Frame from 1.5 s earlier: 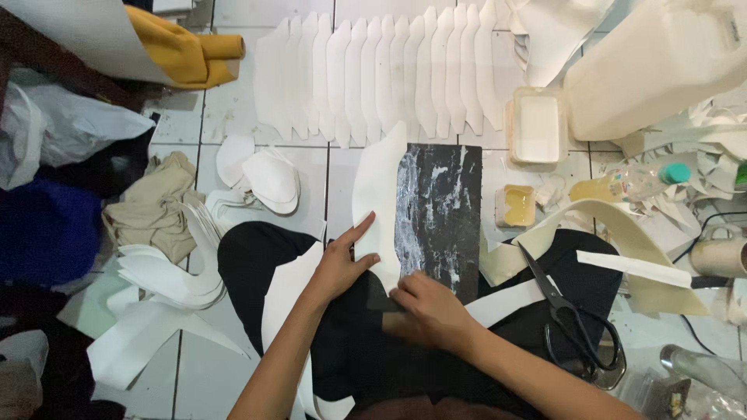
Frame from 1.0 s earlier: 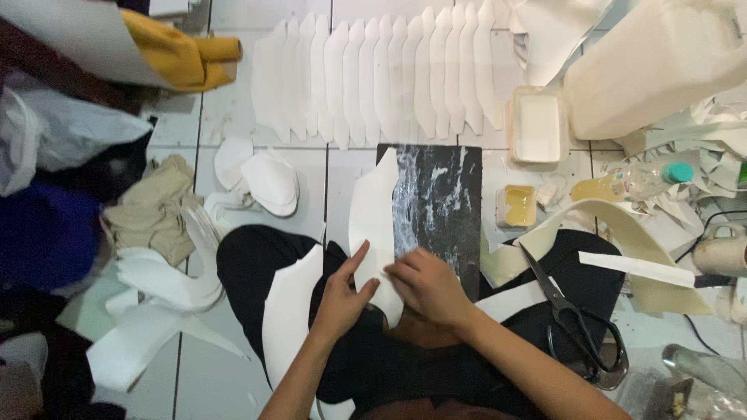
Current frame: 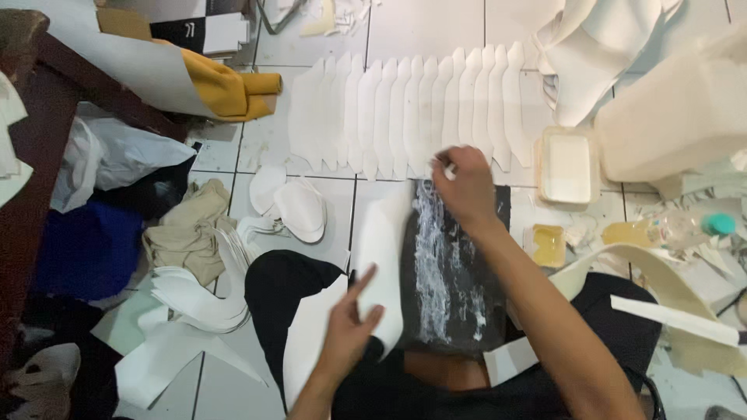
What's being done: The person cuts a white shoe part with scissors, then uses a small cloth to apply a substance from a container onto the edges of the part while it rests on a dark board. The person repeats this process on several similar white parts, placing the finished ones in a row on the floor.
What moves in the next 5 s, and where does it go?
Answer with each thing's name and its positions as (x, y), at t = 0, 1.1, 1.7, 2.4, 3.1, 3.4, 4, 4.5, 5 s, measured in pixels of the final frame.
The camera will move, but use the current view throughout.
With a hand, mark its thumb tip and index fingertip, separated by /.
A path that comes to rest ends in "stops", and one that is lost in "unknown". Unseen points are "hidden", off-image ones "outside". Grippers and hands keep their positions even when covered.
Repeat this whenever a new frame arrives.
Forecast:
white shoe part: (381, 266) (289, 106) (286, 87) (291, 102) (289, 110) stops
white shoe part: (307, 341) (307, 341) (307, 341) (307, 341) (307, 341) (307, 341) (314, 348) (283, 357) (321, 355)
small white cloth wad: (441, 165) (546, 303) (549, 311) (543, 305) (570, 300) (581, 318) (588, 351) stops
left hand: (379, 305)/(371, 265) (283, 131)/(276, 117) (280, 109)/(269, 96) (283, 136)/(273, 127) (269, 144)/(274, 141) (261, 283)/(258, 272) (300, 336)/(289, 340) (272, 352)/(261, 312) (302, 351)/(283, 326)
right hand: (434, 165)/(437, 165) (549, 305)/(556, 300) (554, 313)/(559, 308) (547, 306)/(551, 300) (575, 305)/(581, 295) (588, 319)/(599, 307) (596, 356)/(598, 341) (596, 358)/(598, 342) (590, 355)/(592, 338)

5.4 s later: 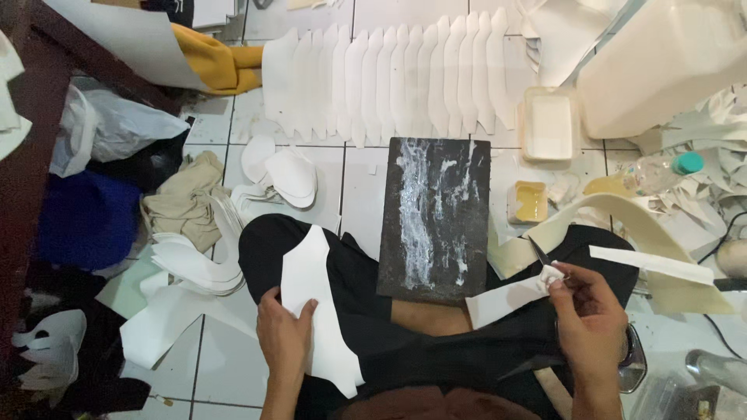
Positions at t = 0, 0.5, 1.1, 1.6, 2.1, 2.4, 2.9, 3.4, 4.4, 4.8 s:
white shoe part: (313, 306) (306, 296) (342, 253) stops
small white cloth wad: (550, 278) (541, 274) (517, 266) (516, 267) (527, 271) (527, 271) (531, 270) stops
left hand: (312, 302)/(277, 292) (304, 294)/(274, 272) (389, 229)/(386, 201) (401, 226)/(401, 203) (401, 209)/(401, 205) (395, 203)/(395, 203) (386, 200)/(389, 201) (403, 204)/(402, 201) (398, 202)/(393, 203) (399, 198)/(395, 200)
right hand: (554, 281)/(557, 267) (545, 278)/(547, 263) (522, 269)/(522, 254) (523, 270)/(522, 257) (532, 274)/(533, 261) (532, 273)/(532, 260) (535, 274)/(535, 260) stops

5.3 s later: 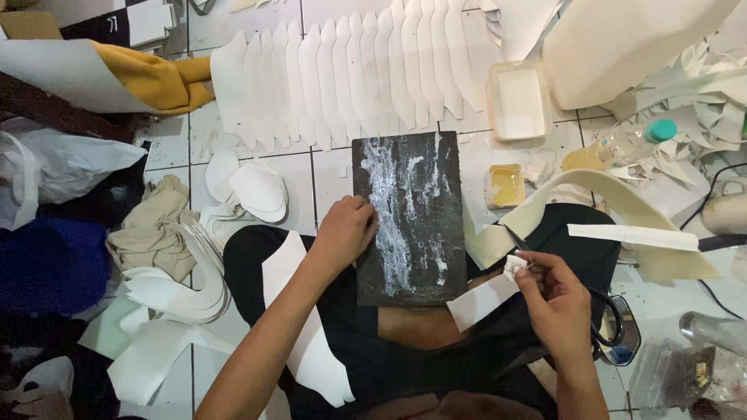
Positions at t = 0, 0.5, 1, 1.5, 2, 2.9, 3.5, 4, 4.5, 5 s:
small white cloth wad: (515, 266) (515, 264) (509, 268) (516, 271) (514, 270) (435, 243) (437, 235) (455, 230) (479, 228) (489, 236)
left hand: (375, 220)/(371, 220) (377, 243)/(372, 243) (380, 243)/(374, 245) (364, 241)/(361, 242) (391, 256)/(381, 254) (380, 256)/(383, 267) (401, 261)/(394, 268) (333, 237)/(342, 256) (339, 256)/(335, 239) (257, 245)/(264, 249)
right hand: (521, 270)/(519, 256) (519, 270)/(517, 255) (515, 272)/(513, 258) (520, 274)/(519, 260) (517, 275)/(516, 260) (436, 245)/(441, 236) (444, 234)/(447, 231) (466, 229)/(465, 224) (483, 234)/(483, 222) (492, 243)/(491, 231)

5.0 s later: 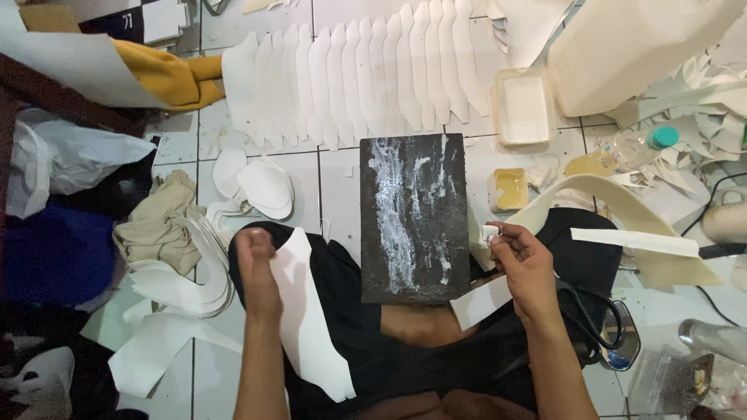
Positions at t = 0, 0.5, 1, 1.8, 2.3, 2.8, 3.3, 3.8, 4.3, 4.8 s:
white shoe part: (303, 310) (303, 310) (303, 310) (444, 271) (441, 225) (443, 221) (442, 228) (440, 229) (439, 230) (439, 235)
small white cloth wad: (490, 234) (493, 235) (512, 236) (561, 217) (532, 111) (524, 118) (529, 131) (456, 149) (456, 151) (452, 139)
left hand: (265, 234)/(271, 238) (281, 268)/(260, 251) (288, 258)/(279, 254) (453, 209)/(445, 193) (438, 178)/(446, 155) (442, 185)/(458, 160) (441, 182)/(452, 165) (440, 181)/(447, 163) stops
right hand: (493, 241)/(493, 230) (496, 238)/(494, 225) (518, 243)/(517, 228) (566, 216)/(570, 208) (533, 112)/(535, 107) (529, 117)/(529, 114) (530, 130)/(533, 128) (459, 149)/(462, 141) (456, 150)/(459, 148) (456, 145)/(454, 141)

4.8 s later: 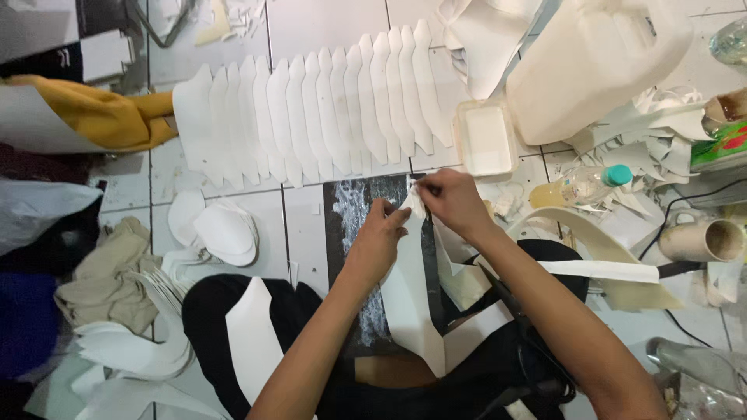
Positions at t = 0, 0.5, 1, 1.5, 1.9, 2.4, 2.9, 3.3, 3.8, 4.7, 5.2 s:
small white cloth wad: (414, 186) (416, 197) (416, 194) (417, 224) (414, 182) (421, 207) (492, 145) (493, 150) (497, 165) (422, 207) (421, 205)
left hand: (405, 231)/(408, 212) (405, 233)/(408, 215) (405, 232)/(407, 216) (406, 231)/(409, 217) (405, 230)/(407, 219) (406, 233)/(409, 218) (404, 232)/(409, 217) (400, 222)/(398, 200) (396, 239)/(410, 225) (403, 259)/(403, 227) (403, 263)/(401, 229)
right hand: (418, 192)/(417, 187) (421, 208)/(421, 202) (418, 207)/(420, 206) (420, 226)/(421, 222) (420, 187)/(418, 184) (427, 221)/(424, 215) (495, 146)/(495, 143) (495, 153)/(498, 148) (501, 165)/(503, 161) (422, 213)/(425, 207) (424, 212)/(425, 205)

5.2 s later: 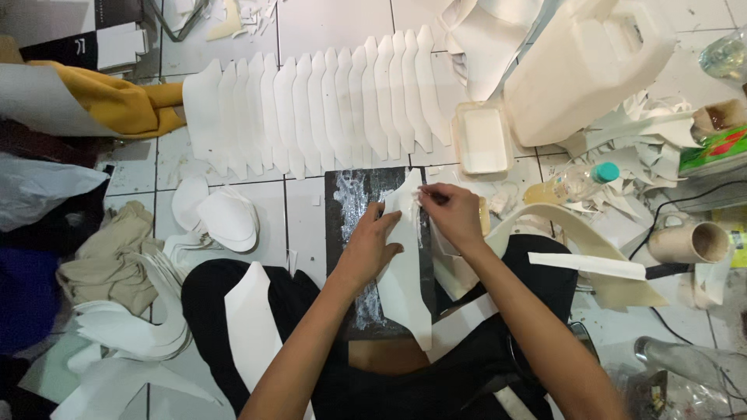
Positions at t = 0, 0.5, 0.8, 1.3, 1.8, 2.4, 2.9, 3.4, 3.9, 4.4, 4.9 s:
white shoe part: (402, 259) (403, 263) (401, 261) (401, 258) (403, 259) (405, 258) (405, 260) (403, 263) (404, 262) (402, 266) (390, 227)
small white cloth wad: (418, 195) (419, 243) (417, 287) (414, 297) (423, 183) (415, 166) (443, 153) (412, 159) (413, 215) (448, 246) (489, 152)
left hand: (399, 251)/(398, 217) (396, 259)/(397, 218) (396, 265)/(399, 219) (396, 264)/(399, 217) (394, 264)/(398, 218) (393, 265)/(398, 218) (395, 266)/(399, 219) (394, 264)/(398, 218) (396, 265)/(399, 217) (394, 261)/(407, 231) (382, 227)/(389, 196)
right hand: (421, 201)/(421, 195) (421, 248)/(418, 240) (419, 286)/(415, 282) (418, 299)/(415, 295) (422, 190)/(425, 188) (418, 167)/(419, 163) (442, 163)/(440, 159) (416, 159)/(417, 156) (414, 222)/(414, 216) (465, 253)/(458, 242) (491, 153)/(493, 150)

